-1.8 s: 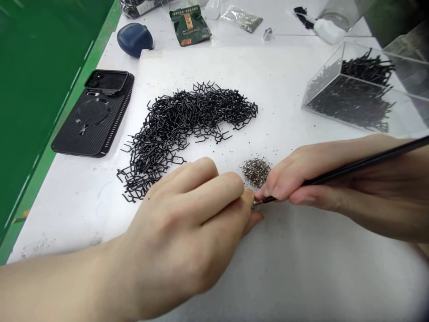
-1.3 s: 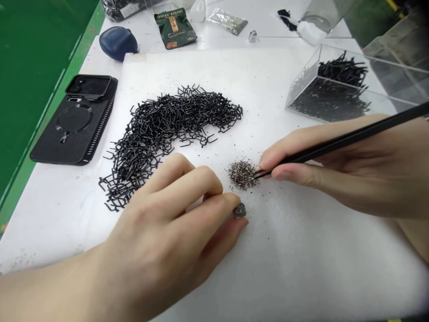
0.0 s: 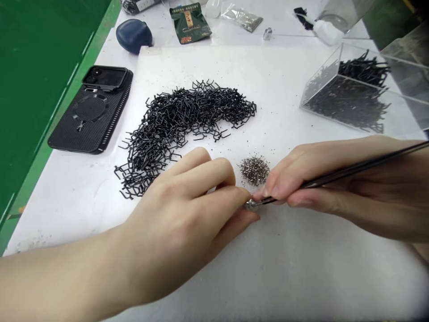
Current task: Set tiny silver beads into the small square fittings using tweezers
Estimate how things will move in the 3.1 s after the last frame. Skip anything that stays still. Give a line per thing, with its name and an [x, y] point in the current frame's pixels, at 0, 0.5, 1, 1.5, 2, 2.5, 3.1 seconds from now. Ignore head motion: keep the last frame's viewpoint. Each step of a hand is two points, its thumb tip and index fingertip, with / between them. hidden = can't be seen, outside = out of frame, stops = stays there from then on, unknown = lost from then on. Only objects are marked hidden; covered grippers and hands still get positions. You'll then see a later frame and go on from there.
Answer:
right hand: [269, 206]/[272, 213] [269, 196]/[271, 196] [268, 195]/[271, 199] [267, 197]/[271, 198] [270, 202]/[272, 201] [272, 199]/[273, 200] [277, 175]/[278, 180]

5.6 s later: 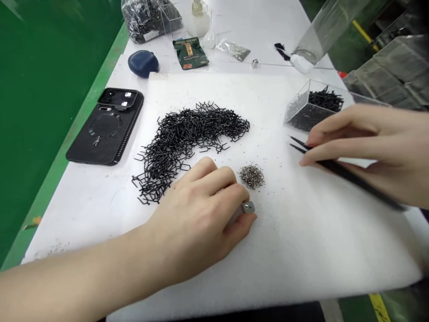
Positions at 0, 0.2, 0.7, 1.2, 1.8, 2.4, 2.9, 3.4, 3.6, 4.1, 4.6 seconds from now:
small square silver fitting: [248, 207] [251, 209] [251, 208] [252, 207] [244, 165] [244, 157] [242, 150] [242, 154] [242, 154] [245, 159] [247, 165]
small black forked piece: hidden hidden [221, 149] [268, 132] [266, 146] [266, 143] [263, 141] [260, 151] [259, 154] [258, 158] [264, 165]
left hand: [246, 200]/[240, 207] [249, 202]/[245, 205] [247, 206]/[244, 209] [247, 208]/[259, 209] [266, 194]/[261, 154] [269, 180]/[252, 147] [271, 167]/[247, 141] [271, 173]/[250, 147] [274, 171]/[251, 146] [268, 179]/[249, 154] [276, 188]/[250, 161]

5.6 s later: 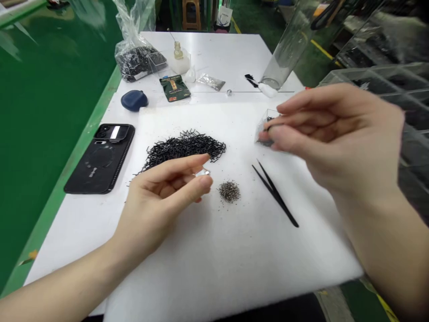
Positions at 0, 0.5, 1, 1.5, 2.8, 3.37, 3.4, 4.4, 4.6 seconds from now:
black tweezers: [276, 195] [276, 195] [279, 198] hidden [285, 163] [276, 183] [276, 182] [279, 187] [280, 190]
small square silver fitting: [203, 173] [212, 191] [220, 208] [227, 222] [228, 221] [229, 219] stops
left hand: [220, 183]/[213, 163] [221, 223]/[228, 236] [216, 223]/[230, 237] [222, 216]/[225, 225] [225, 218]/[221, 230] [224, 214]/[220, 233] [224, 214]/[220, 232] [230, 218]/[225, 227] [229, 218]/[225, 228]
right hand: [264, 132]/[282, 112] [324, 101]/[312, 99] [269, 184]/[260, 170] unknown

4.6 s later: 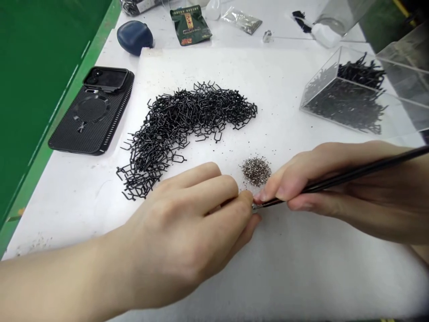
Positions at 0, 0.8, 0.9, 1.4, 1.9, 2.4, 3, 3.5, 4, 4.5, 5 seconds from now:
black tweezers: [352, 174] [349, 188] [347, 188] [346, 186] [344, 186] [345, 184] [365, 147] [359, 156] [362, 150] [364, 152] [360, 152]
left hand: [252, 204]/[242, 215] [247, 202]/[240, 215] [247, 203]/[242, 215] [247, 202]/[243, 214] [246, 201]/[238, 216] [246, 201]/[237, 217] [241, 196]/[234, 213] [242, 198]/[232, 215] [240, 198]/[231, 216] [241, 200]/[230, 222] [244, 199]/[233, 220]
right hand: [274, 212]/[278, 211] [273, 213]/[273, 214] [275, 213]/[276, 211] [272, 213]/[273, 211] [272, 212]/[273, 212] [274, 212]/[273, 208] [273, 181]/[281, 185] [276, 174]/[278, 183] [277, 173]/[278, 180] [277, 179]/[283, 183] [277, 181]/[284, 184]

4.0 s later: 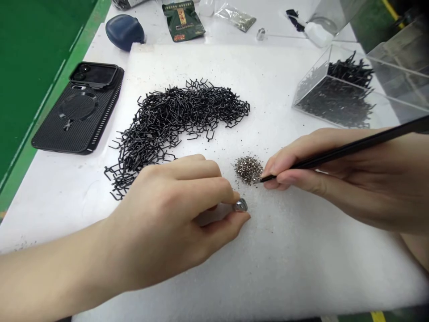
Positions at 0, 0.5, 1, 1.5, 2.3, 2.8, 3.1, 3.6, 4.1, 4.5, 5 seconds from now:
black tweezers: [349, 148] [350, 150] [347, 151] [338, 171] [342, 167] [335, 166] [333, 168] [332, 167] [327, 168] [326, 170] [321, 175]
left hand: [231, 197]/[223, 215] [232, 199]/[222, 221] [235, 198]/[225, 220] [240, 201]/[230, 216] [230, 205]/[225, 228] [239, 202]/[228, 215] [237, 198]/[231, 209] [238, 199]/[234, 209] [237, 198]/[231, 210] [237, 201]/[233, 213] [237, 202]/[235, 212]
right hand: [268, 172]/[269, 179] [268, 178]/[274, 182] [268, 180]/[274, 183] [260, 203]/[266, 204] [258, 201]/[266, 207] [261, 198]/[268, 196] [261, 197]/[265, 197] [260, 195]/[264, 197] [260, 200]/[263, 196] stops

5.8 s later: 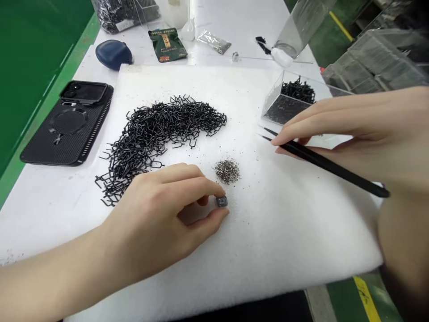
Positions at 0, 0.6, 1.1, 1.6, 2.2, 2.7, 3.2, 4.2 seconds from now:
black tweezers: [325, 163] [285, 182] stops
small square silver fitting: [221, 201] [221, 202] [224, 205] [212, 188] [204, 165] [201, 155] stops
small black forked piece: hidden hidden [188, 147] [242, 134] [213, 145] [217, 153] [217, 153] [218, 156]
left hand: [210, 201]/[218, 205] [212, 204]/[222, 204] [217, 206]/[222, 208] [211, 200]/[219, 193] [219, 186]/[223, 154] [230, 185]/[209, 147] [234, 180]/[215, 145] [235, 183]/[214, 146]
right hand: [287, 139]/[273, 151] [218, 141]/[206, 151] [193, 144]/[193, 155] [239, 143]/[241, 140] [227, 156]/[207, 165] [227, 157]/[217, 144] [227, 153]/[228, 142] [230, 159]/[223, 150]

